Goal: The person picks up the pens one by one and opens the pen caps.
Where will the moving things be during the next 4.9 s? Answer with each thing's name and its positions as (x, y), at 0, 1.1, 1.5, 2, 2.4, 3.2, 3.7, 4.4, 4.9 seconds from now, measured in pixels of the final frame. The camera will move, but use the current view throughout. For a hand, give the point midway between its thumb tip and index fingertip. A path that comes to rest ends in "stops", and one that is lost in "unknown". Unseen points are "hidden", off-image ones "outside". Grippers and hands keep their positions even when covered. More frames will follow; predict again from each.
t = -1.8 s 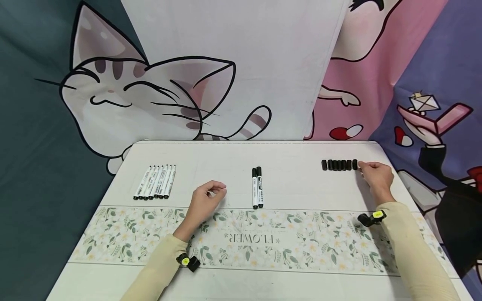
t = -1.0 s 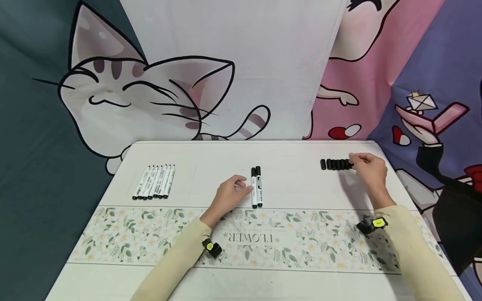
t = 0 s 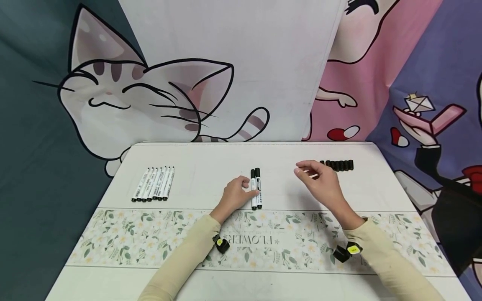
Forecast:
white marker pen: (254, 192) (248, 191) (241, 184) (237, 188) (239, 195) (239, 200) (238, 200) (240, 206) (240, 207)
black pen cap: (252, 174) (250, 172) (246, 162) (257, 173) (261, 190) (261, 198) (261, 196) (264, 200) (264, 201)
left hand: (254, 186) (246, 187) (240, 184) (242, 188) (241, 196) (243, 202) (243, 203) (247, 207) (246, 209)
right hand: (297, 168) (282, 174) (285, 171) (278, 174) (266, 185) (259, 202) (258, 201) (260, 203) (260, 205)

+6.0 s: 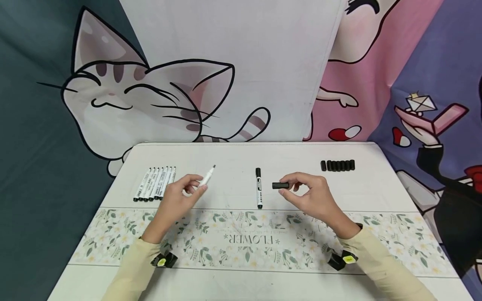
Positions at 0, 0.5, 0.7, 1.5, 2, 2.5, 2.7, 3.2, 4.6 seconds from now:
white marker pen: (203, 181) (160, 170) (150, 170) (136, 178) (137, 182) stops
black pen cap: (280, 186) (290, 181) (293, 180) (309, 176) (323, 170) (336, 161) (342, 158) (357, 149) (356, 165)
left hand: (203, 184) (159, 171) (147, 170) (132, 176) (134, 179) (133, 180) (133, 175) (160, 175) (233, 202)
right hand: (280, 188) (291, 183) (296, 183) (312, 179) (326, 174) (340, 165) (346, 161) (360, 151) (362, 164)

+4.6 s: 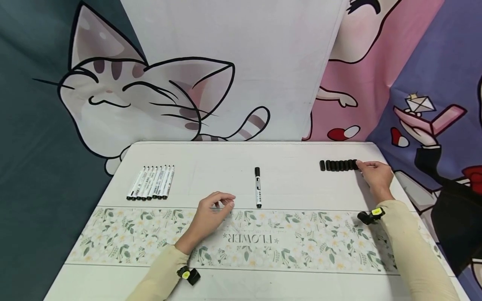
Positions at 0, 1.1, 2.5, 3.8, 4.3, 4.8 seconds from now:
white marker pen: (258, 191) (258, 191) (255, 186) (243, 201) (243, 204) (241, 207)
black pen cap: (257, 171) (258, 172) (266, 172) (268, 200) stops
left hand: (233, 202) (257, 184) (256, 187) (249, 203) (252, 207) (250, 210)
right hand: (361, 164) (308, 160) (286, 171) (265, 203) (264, 200) (262, 205)

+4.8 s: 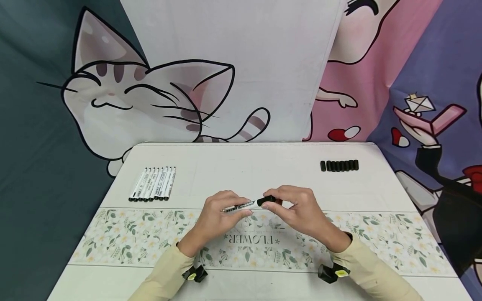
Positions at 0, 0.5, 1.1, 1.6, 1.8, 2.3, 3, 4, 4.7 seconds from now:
white marker pen: (241, 207) (243, 207) (226, 194) (192, 181) (174, 175) (144, 174) (134, 179) (135, 183) (135, 183)
black pen cap: (266, 200) (267, 199) (280, 190) (290, 183) (295, 179) (307, 173) (323, 169) (348, 157) (362, 152)
left hand: (251, 210) (249, 209) (227, 197) (193, 183) (173, 178) (141, 175) (129, 177) (131, 178) (127, 177)
right hand: (262, 205) (264, 203) (278, 194) (290, 185) (295, 183) (309, 176) (325, 172) (350, 159) (366, 153)

